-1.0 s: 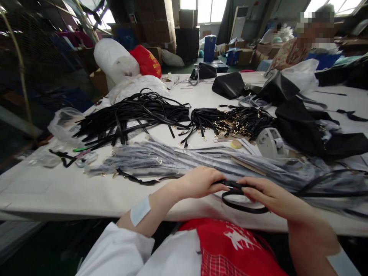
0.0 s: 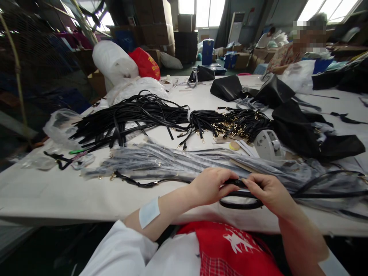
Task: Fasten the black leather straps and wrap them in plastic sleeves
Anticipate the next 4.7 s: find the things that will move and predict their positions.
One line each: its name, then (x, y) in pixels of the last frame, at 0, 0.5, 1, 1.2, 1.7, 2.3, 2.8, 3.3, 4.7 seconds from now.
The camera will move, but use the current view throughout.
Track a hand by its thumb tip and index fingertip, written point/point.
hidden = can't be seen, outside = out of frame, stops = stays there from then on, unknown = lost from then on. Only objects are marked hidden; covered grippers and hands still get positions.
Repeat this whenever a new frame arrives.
black leather strap with gold buckle: (240, 186) (242, 185) (232, 178) (224, 183) (224, 188) stops
left hand: (239, 189)/(238, 182) (240, 190)/(238, 182) (183, 155)/(183, 160) (156, 157)/(152, 156) (193, 178)/(194, 169) (203, 188)/(202, 173) (203, 187)/(202, 174) (201, 186)/(202, 173) (201, 183)/(191, 190)
right hand: (242, 180)/(253, 194) (247, 182)/(252, 197) (259, 196)/(257, 194) (256, 185)/(255, 184) (236, 167)/(236, 169) (229, 153)/(229, 148) (220, 147)/(223, 155) (198, 136)/(201, 134) unknown

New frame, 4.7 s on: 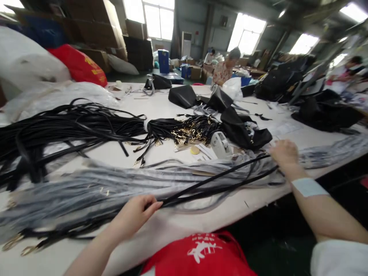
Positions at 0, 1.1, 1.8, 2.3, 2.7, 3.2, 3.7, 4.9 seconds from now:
long black leather strap: (219, 176) (171, 202) (190, 182) (191, 184) (187, 186) (185, 190) (173, 188) (174, 186)
short black strap with gold clasp: hidden hidden hidden (177, 143) (155, 157) (126, 179) (67, 192) (99, 236)
left hand: (160, 204)/(149, 216) (139, 186)/(142, 193) (184, 143)/(184, 143) (180, 146)/(178, 146) (144, 154)/(148, 159) (116, 195)/(115, 200) (68, 181)/(64, 183) (116, 180)/(128, 190)

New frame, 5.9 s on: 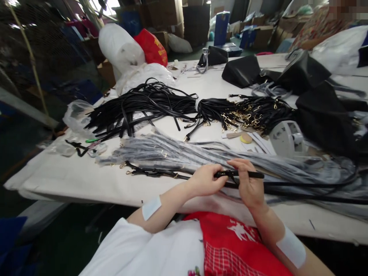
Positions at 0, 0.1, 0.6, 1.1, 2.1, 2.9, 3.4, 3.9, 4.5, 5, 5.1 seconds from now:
long black leather strap: (253, 175) (261, 172) (263, 171) (262, 171) (261, 172) (268, 176) (267, 171) (243, 177) (238, 178) (247, 174) (252, 173)
short black strap with gold clasp: (221, 175) (226, 173) (224, 173) (224, 172) (221, 171) (223, 170) (227, 171) (228, 175) (228, 177) (225, 169) (229, 170)
left hand: (225, 177)/(223, 182) (225, 174)/(225, 181) (222, 178)/(227, 179) (225, 177)/(228, 179) (228, 171)/(225, 177) (229, 171)/(227, 175) (239, 178)/(232, 173) (241, 183)/(236, 178) (243, 184)/(240, 178) (235, 173)/(233, 171) (236, 174)/(234, 171)
right hand: (240, 167)/(226, 165) (252, 165)/(235, 166) (268, 162)/(247, 167) (268, 163)/(248, 168) (275, 162)/(253, 169) (247, 171)/(241, 172) (278, 172)/(255, 164) (241, 171)/(242, 184) (240, 172)/(240, 185) (243, 169)/(242, 173) (241, 169)/(241, 173)

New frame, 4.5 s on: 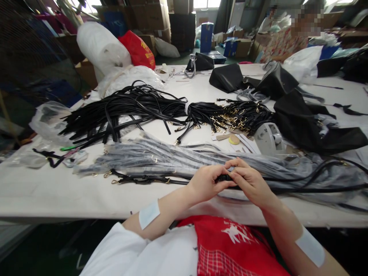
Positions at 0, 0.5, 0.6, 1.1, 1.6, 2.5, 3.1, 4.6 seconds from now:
long black leather strap: (230, 179) (233, 175) (237, 174) (233, 176) (238, 176) (230, 170) (251, 159) (227, 178)
short black strap with gold clasp: (221, 179) (217, 172) (221, 171) (217, 174) (219, 176) (198, 160) (211, 162) (196, 179)
left hand: (235, 185)/(232, 178) (227, 175)/(225, 172) (228, 175)/(225, 172) (226, 178)/(223, 176) (223, 182)/(227, 170) (199, 158)/(192, 171) (193, 156)/(192, 170) (201, 188)/(198, 184)
right hand: (232, 173)/(232, 185) (234, 170)/(233, 174) (233, 170)/(232, 174) (231, 174)/(232, 178) (228, 181)/(225, 173) (252, 165)/(253, 161) (249, 167)/(246, 162) (226, 183)/(216, 177)

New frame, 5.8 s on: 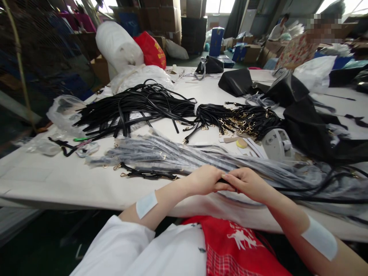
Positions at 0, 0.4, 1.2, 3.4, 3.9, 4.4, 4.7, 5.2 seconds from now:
long black leather strap: (230, 182) (228, 184) (239, 185) (239, 185) hidden hidden hidden hidden
long black leather strap: hidden hidden hidden hidden (269, 181) (238, 176) stops
left hand: (232, 190)/(227, 189) (228, 189)/(217, 185) (196, 152)/(194, 147) (187, 168)/(177, 174) (236, 185)/(231, 189) (208, 178)/(205, 186) (190, 140)/(185, 137) (182, 141)/(179, 142)
right hand: (223, 175)/(234, 192) (224, 180)/(234, 190) (234, 173)/(232, 174) unknown

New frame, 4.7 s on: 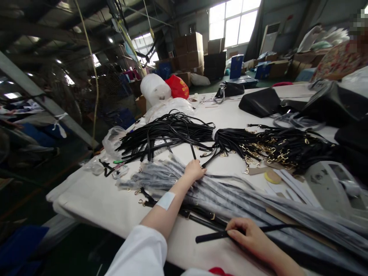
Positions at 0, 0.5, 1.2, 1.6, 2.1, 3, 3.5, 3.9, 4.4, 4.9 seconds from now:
long black leather strap: (267, 228) (269, 230) (274, 231) (275, 230) (273, 230) (275, 231) (274, 232) (276, 233) (285, 235) (287, 235)
short black strap with gold clasp: (209, 159) (208, 162) (185, 174) (183, 174) (177, 178) (166, 184) (174, 219) (190, 212) (213, 198) (221, 201)
short black strap with gold clasp: hidden hidden (213, 156) (214, 155) (208, 160) (195, 170) stops
left hand: (206, 169)/(201, 164) (197, 171)/(194, 171) (213, 170)/(209, 165) (212, 162)/(210, 163) unknown
right hand: (228, 231)/(229, 237) (229, 232)/(229, 237) (230, 229)/(233, 236) (231, 230)/(233, 237) (231, 231)/(232, 238) (235, 225)/(237, 233) (236, 224)/(237, 230) (237, 223)/(239, 230) (245, 213)/(250, 225) (245, 212)/(248, 224)

